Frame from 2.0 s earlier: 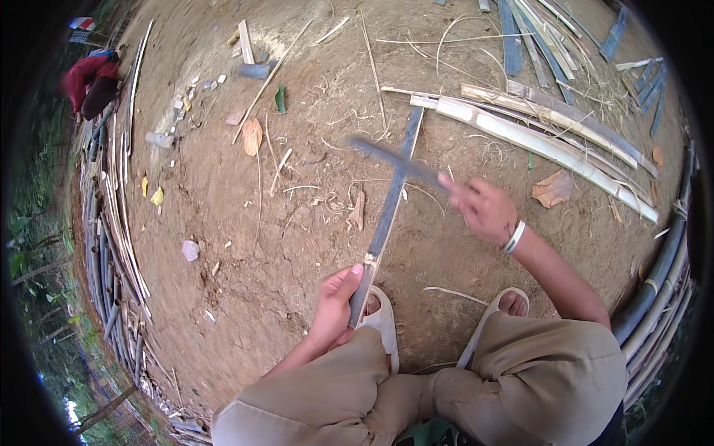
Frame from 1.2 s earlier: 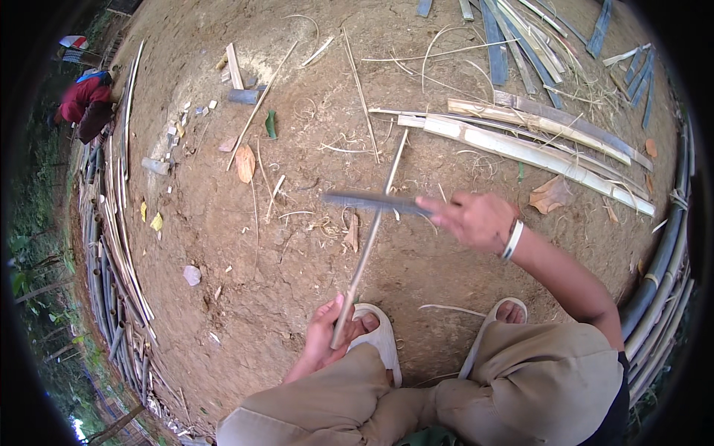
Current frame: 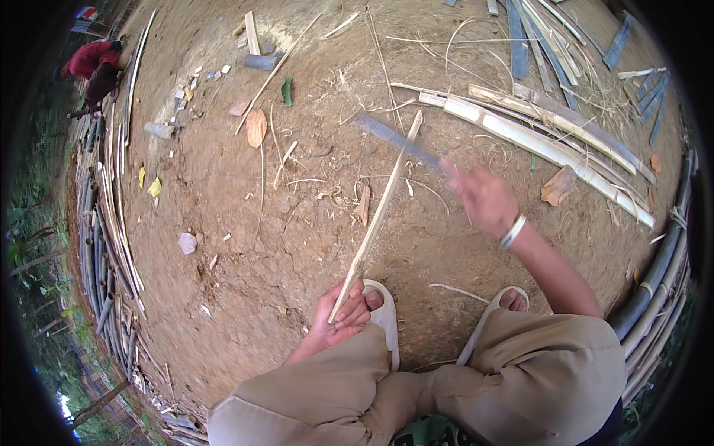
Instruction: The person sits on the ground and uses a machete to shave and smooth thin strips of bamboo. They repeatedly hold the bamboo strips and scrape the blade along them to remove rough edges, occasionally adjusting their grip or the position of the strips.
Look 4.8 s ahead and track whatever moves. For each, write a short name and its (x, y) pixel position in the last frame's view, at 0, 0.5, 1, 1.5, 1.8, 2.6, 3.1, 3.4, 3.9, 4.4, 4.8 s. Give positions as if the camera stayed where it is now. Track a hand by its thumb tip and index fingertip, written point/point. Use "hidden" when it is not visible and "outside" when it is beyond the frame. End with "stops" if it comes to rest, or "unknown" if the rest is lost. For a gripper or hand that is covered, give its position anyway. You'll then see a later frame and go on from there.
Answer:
machete with reddish-brown handle: (430, 161) (428, 171) (433, 164) (420, 200) (429, 182) (465, 146) (447, 169) (451, 166) (451, 164) (451, 162) (442, 185)
left hand: (346, 277)/(351, 295) (357, 285)/(362, 293) (342, 267)/(361, 288) (344, 270)/(361, 292) (344, 271)/(360, 295) (346, 273)/(363, 295) (365, 280)/(374, 301) (364, 280)/(375, 302) (359, 281)/(372, 301) (354, 277)/(366, 301) (353, 277)/(364, 302)
right hand: (452, 187)/(442, 163) (445, 195)/(436, 167) (453, 187)/(442, 162) (451, 208)/(436, 183) (457, 191)/(444, 167) (479, 163)/(472, 143) (467, 190)/(457, 167) (470, 188)/(461, 165) (469, 178)/(463, 185) (461, 165)/(466, 177) (454, 182)/(461, 196)

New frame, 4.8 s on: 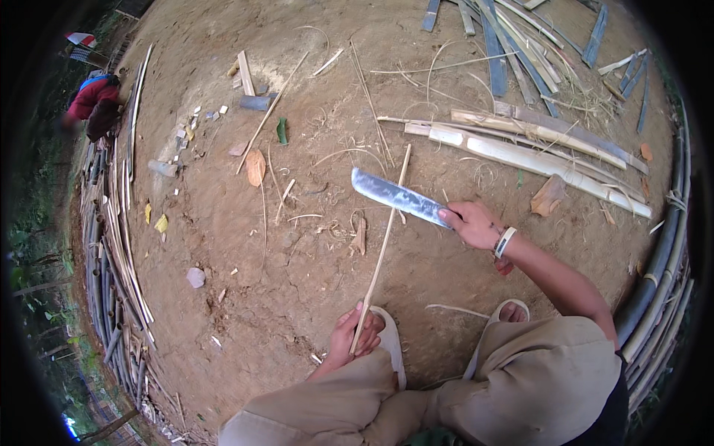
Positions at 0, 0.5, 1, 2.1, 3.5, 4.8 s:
machete with reddish-brown handle: (431, 211) (440, 205) (432, 228) (418, 261) (383, 315) (474, 229)
bamboo strip, dark on one side and pale on the other: (383, 250) (383, 251) (383, 250) (381, 248) (383, 249) (383, 197)
left hand: (354, 304)/(365, 327) (355, 305)/(366, 329) (354, 303)/(366, 326) (357, 303)/(367, 325) (365, 311)/(370, 322) (360, 303)/(381, 303)
right hand: (441, 206)/(451, 219) (451, 205)/(459, 217) (445, 230)/(454, 239) (434, 264)/(445, 268) (405, 315)/(420, 313) (479, 255)/(485, 239)

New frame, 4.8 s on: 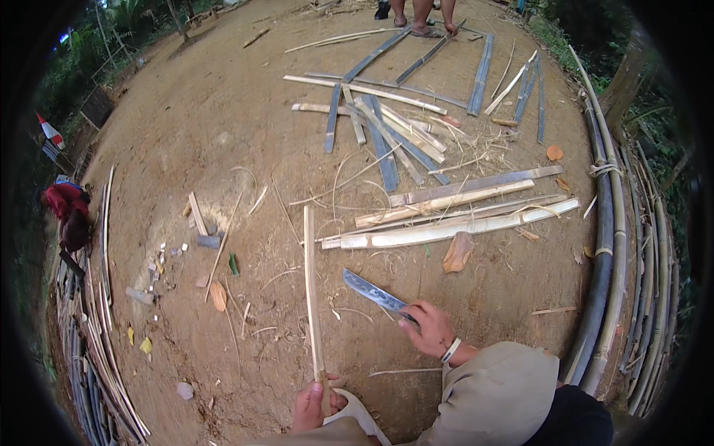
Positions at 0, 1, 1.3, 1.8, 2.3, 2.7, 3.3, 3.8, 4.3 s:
machete with reddish-brown handle: (393, 304) (404, 304) (404, 304) (399, 305) (394, 277) (461, 247) (219, 254) (51, 243) (47, 270)
bamboo strip, dark on one side and pale on the other: (312, 301) (404, 257) (425, 151) hidden hidden hidden hidden hidden hidden
left hand: (315, 381)/(336, 380) (271, 379)/(262, 370) (213, 427)/(202, 410) (345, 422)/(329, 402) (318, 386)/(303, 382) (290, 419)/(294, 422) outside outside outside
right hand: (403, 322)/(405, 308) (439, 298)/(440, 284) (445, 187)/(449, 169) (418, 299)/(416, 286) (429, 266)/(432, 252) (504, 252)/(509, 242) (481, 214)/(493, 222) (94, 241)/(103, 236) (76, 269)/(81, 264)

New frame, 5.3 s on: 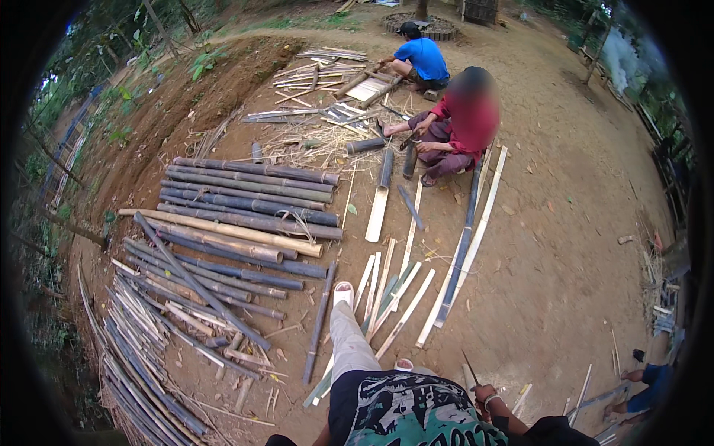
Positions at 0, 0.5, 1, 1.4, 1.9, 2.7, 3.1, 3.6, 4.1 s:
machete with reddish-brown handle: (475, 379) (431, 316) (412, 314) (382, 254) (351, 177) (349, 123) (337, 106) (329, 104) (328, 102)
left hand: (339, 405)/(340, 408) (296, 313)/(299, 314) (310, 311)/(312, 312) (284, 322)/(286, 323) (280, 302)/(282, 303) (282, 215)/(285, 216) (275, 176)/(277, 178) (242, 127)/(242, 128) (304, 101)/(304, 102)
right hand: (471, 388)/(472, 393) (432, 337)/(434, 341) (416, 334)/(417, 343) (386, 269)/(392, 282) (354, 201)/(358, 204) (352, 137)/(354, 143) (343, 120)/(342, 124) (328, 121)/(329, 123) (319, 113)/(319, 114)

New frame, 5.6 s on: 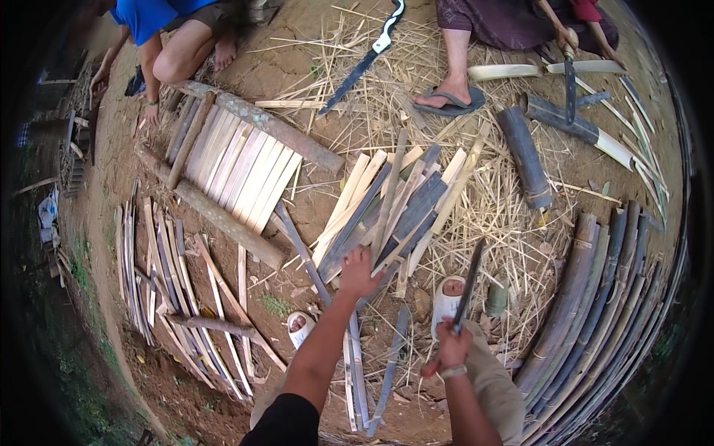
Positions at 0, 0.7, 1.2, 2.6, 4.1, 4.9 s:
machete with reddish-brown handle: (462, 307) (453, 222) (431, 259) (429, 234) hidden hidden
bundle of split bamboo slats: (393, 210) (400, 216) (391, 220) (397, 217) (438, 304) outside
left hand: (382, 268)/(366, 248) (369, 235)/(343, 216) (318, 259)/(301, 258) (389, 246)/(350, 227) (420, 355)/(406, 304) outside
right hand: (443, 325)/(445, 322) (436, 219)/(446, 230) (404, 277)/(410, 275) (412, 242)/(413, 240) (418, 357)/(423, 335) outside

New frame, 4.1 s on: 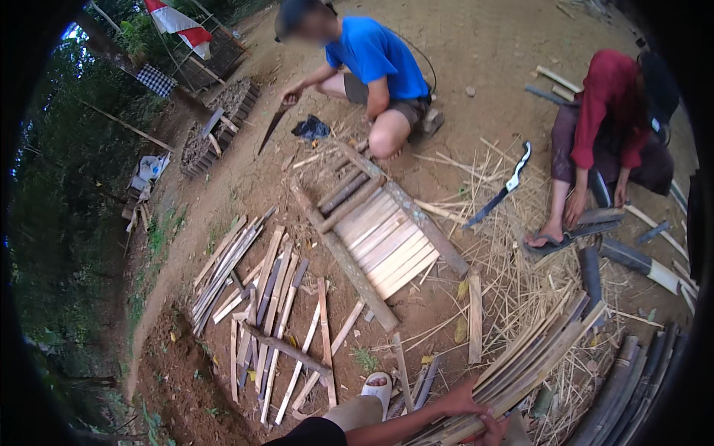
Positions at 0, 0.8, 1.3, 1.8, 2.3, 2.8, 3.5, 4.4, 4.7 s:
bundle of split bamboo slats: (515, 368) outside hidden hidden hidden hidden hidden hidden hidden
left hand: (489, 406)/(489, 372) outside unknown
right hand: (480, 417)/(488, 404) outside unknown

